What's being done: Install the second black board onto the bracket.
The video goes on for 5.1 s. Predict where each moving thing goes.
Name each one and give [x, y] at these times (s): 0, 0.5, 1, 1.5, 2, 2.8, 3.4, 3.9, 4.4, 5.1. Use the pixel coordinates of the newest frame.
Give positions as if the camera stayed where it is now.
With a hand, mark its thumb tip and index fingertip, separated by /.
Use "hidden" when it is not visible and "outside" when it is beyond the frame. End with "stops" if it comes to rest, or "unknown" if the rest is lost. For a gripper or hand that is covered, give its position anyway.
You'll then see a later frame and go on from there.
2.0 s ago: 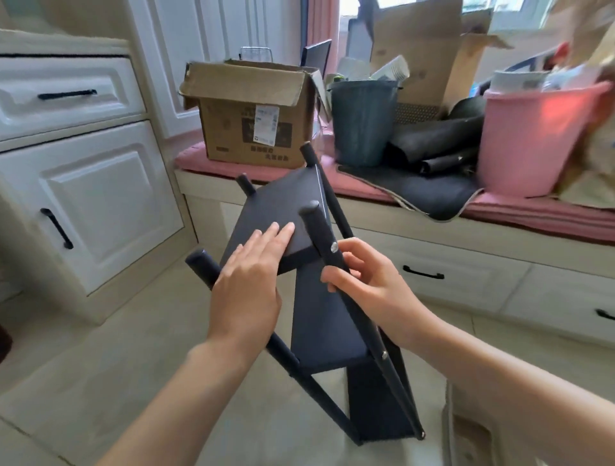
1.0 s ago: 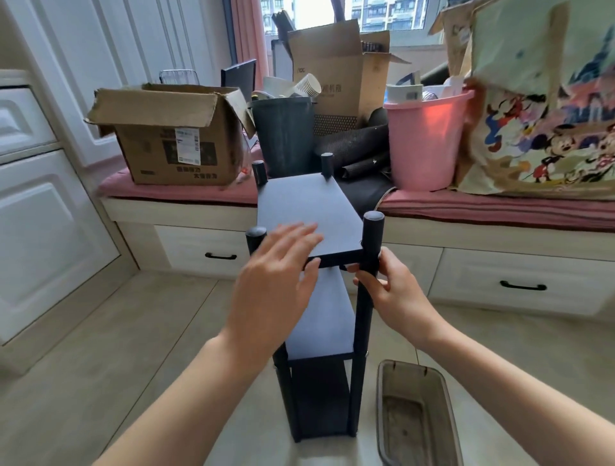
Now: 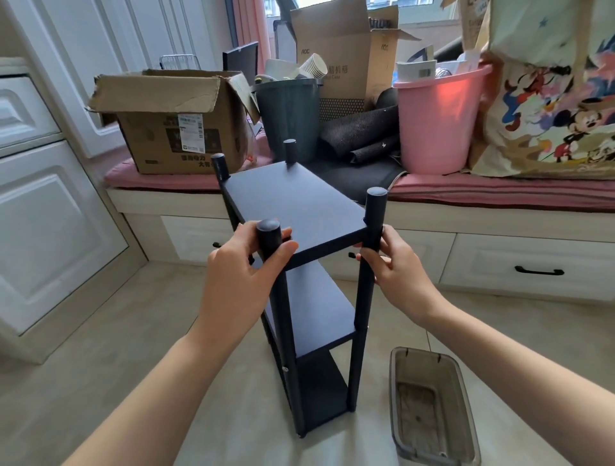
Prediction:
black three-tier shelf rack: [312, 303] [306, 315] [333, 307] [360, 294] [363, 290] [360, 294] [334, 309] [293, 332] [267, 329] [281, 340]
small metal wrench: hidden hidden [444, 434] [444, 434] [444, 434] [426, 366] [407, 297] [310, 308] [281, 317] [286, 309]
left hand: [293, 242]/[280, 230] [311, 259]/[296, 232] [351, 246]/[330, 221] [376, 215]/[356, 202] [378, 210]/[362, 195] [376, 211]/[362, 195] [365, 237]/[339, 220] [308, 267]/[295, 242] [264, 301]/[230, 238] [269, 301]/[265, 249]
right hand: [363, 249]/[358, 234] [355, 236]/[351, 217] [396, 282]/[392, 279] [425, 425]/[422, 420] [423, 438]/[416, 429] [413, 420]/[406, 415] [401, 293]/[400, 302] [333, 298]/[321, 295] [310, 297]/[297, 304] [311, 294]/[304, 287]

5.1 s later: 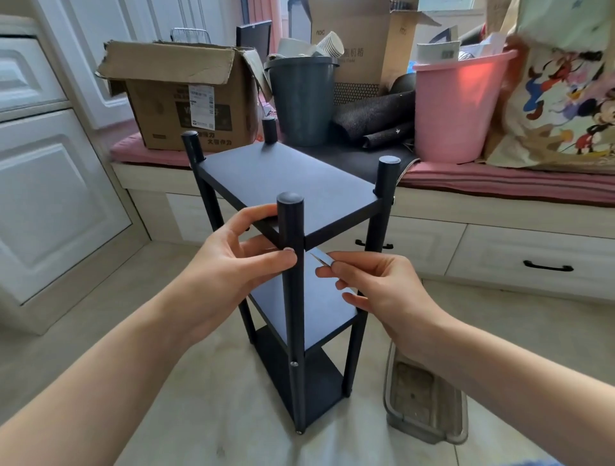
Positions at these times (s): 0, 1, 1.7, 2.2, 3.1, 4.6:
black three-tier shelf rack: [303, 303] [293, 308] [291, 313] [299, 300] [280, 298] [253, 293]
small metal wrench: [323, 258] [305, 259] [312, 249] [316, 243] [280, 200] [238, 192]
left hand: [294, 261]/[288, 211] [290, 258]/[286, 213] [292, 256]/[285, 212] [280, 241]/[274, 203] [252, 197]/[243, 166] [214, 189]/[207, 161]
right hand: [332, 262]/[324, 255] [315, 265]/[308, 253] [296, 262]/[285, 256] [322, 254]/[313, 250] [296, 215]/[284, 212] [270, 210]/[261, 201]

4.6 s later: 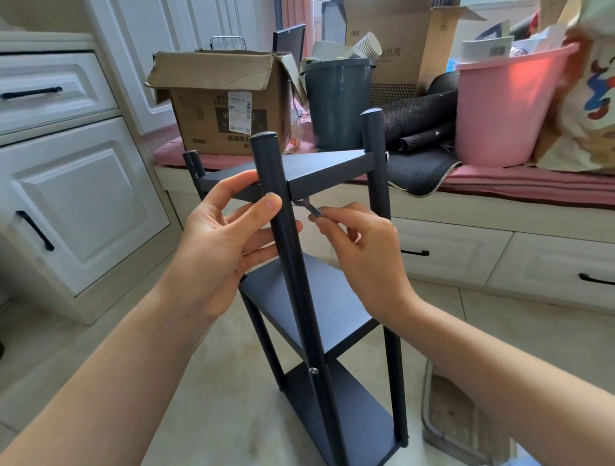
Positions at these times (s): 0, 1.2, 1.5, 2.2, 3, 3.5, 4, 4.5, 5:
black three-tier shelf rack: [307, 306] [297, 306] [292, 307] [309, 307] [302, 309] [299, 307] [315, 303] [311, 297] [286, 294]
small metal wrench: [311, 208] hidden hidden [306, 202] [305, 208] [304, 212] [409, 201] [407, 210] [381, 217]
left hand: [274, 200]/[264, 171] [271, 197]/[260, 167] [269, 197]/[259, 169] [272, 198]/[259, 167] [270, 197]/[259, 166] [261, 188]/[249, 160] [256, 187]/[228, 176] [240, 187]/[207, 173] [367, 210]/[363, 208]
right hand: [321, 220]/[311, 210] [289, 218]/[276, 215] [287, 219]/[270, 212] [312, 207]/[301, 203] [286, 215]/[271, 208] [303, 225]/[297, 231] [392, 209]/[381, 226] [389, 217]/[385, 228] [360, 221]/[338, 217]

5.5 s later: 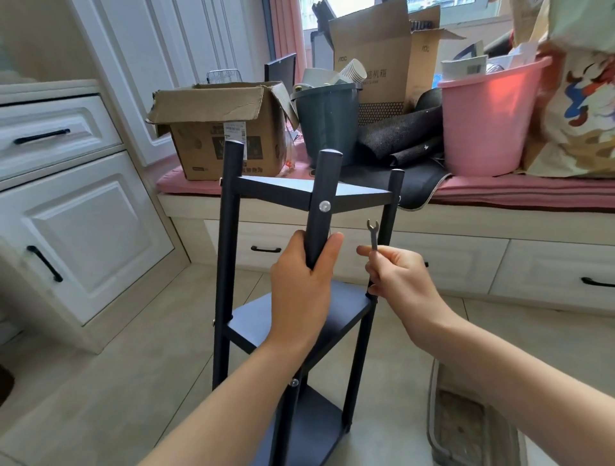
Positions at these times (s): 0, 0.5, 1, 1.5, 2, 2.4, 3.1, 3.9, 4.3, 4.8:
black three-tier shelf rack: [322, 317] [305, 330] [290, 336] [260, 342] [267, 336] [269, 337] [267, 337] [274, 336] stops
small metal wrench: [374, 237] [333, 240] [296, 256] [264, 238] [245, 226] [244, 230] [248, 230] [254, 231] [253, 225] [244, 227]
left hand: [339, 231]/[326, 257] [270, 216]/[279, 241] [239, 234]/[233, 235] [228, 230]/[240, 226] [226, 230]/[233, 234] [232, 229]/[238, 230] [235, 233]/[239, 231] stops
right hand: [372, 249]/[364, 264] [347, 241]/[336, 237] [314, 260]/[303, 256] [276, 253]/[271, 250] [252, 236]/[249, 232] [242, 240]/[246, 236] [230, 239]/[230, 233] [259, 246]/[260, 251] [259, 235]/[260, 238] [242, 232]/[248, 239]

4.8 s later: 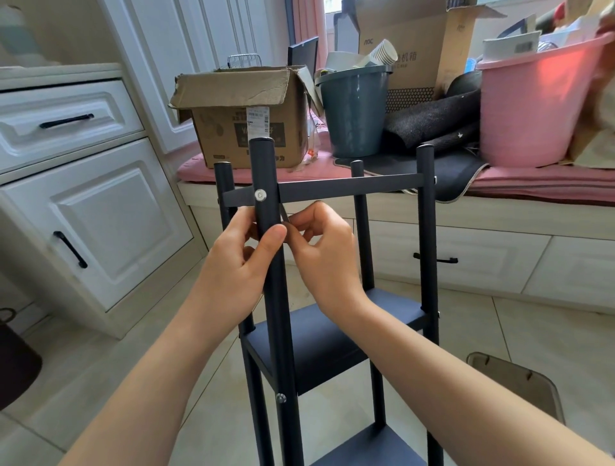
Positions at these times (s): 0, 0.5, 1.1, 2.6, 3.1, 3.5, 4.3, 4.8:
black three-tier shelf rack: [322, 336] [316, 341] [322, 337] [324, 341] [320, 339] [317, 336] [346, 342] [350, 332]
small metal wrench: [284, 215] [287, 215] [289, 215] [282, 219] [279, 217] [339, 224] [449, 238] [444, 243]
left hand: [281, 223]/[284, 221] [280, 225]/[287, 212] [272, 224]/[279, 223] [277, 222]/[283, 223] [276, 224]/[282, 223] [274, 226]/[281, 222] [273, 233]/[283, 227] [259, 235]/[265, 221]
right hand: [281, 221]/[288, 228] [273, 219]/[270, 217] [291, 226]/[292, 227] [283, 226]/[280, 229] [272, 219]/[275, 221] [264, 221]/[267, 222] [440, 246]/[433, 253] [431, 253]/[429, 258]

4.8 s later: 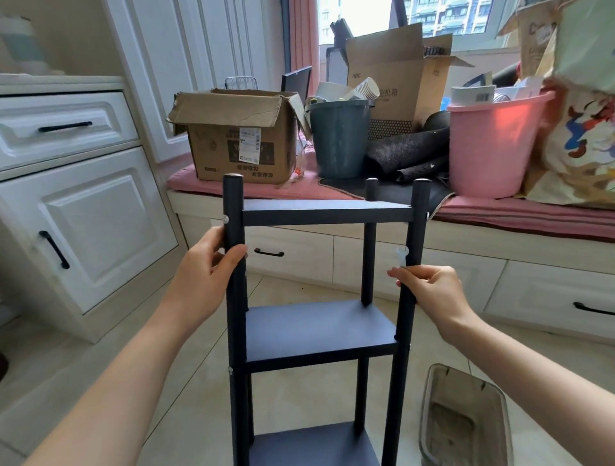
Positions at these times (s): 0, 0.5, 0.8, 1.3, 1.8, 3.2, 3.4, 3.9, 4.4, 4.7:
black three-tier shelf rack: [317, 331] [318, 326] [308, 328] [286, 347] [277, 334] [279, 331] [270, 334] stops
small metal wrench: [402, 259] [394, 271] [367, 282] [321, 308] [337, 266] [277, 236] [265, 234] [266, 222] stops
left hand: [243, 243]/[249, 232] [230, 240]/[224, 223] [277, 238]/[275, 218] [349, 258]/[356, 265] [291, 231]/[303, 236] [257, 224]/[238, 187] [241, 223]/[230, 178] [241, 224]/[228, 178] [242, 222]/[230, 175] [251, 226]/[226, 173]
right hand: [391, 267]/[390, 271] [386, 282]/[384, 284] [364, 295]/[362, 290] [319, 313]/[313, 320] [328, 284]/[322, 288] [280, 249]/[277, 275] [268, 242]/[270, 267] [276, 234]/[269, 257] [270, 237]/[259, 249] [272, 234]/[266, 252]

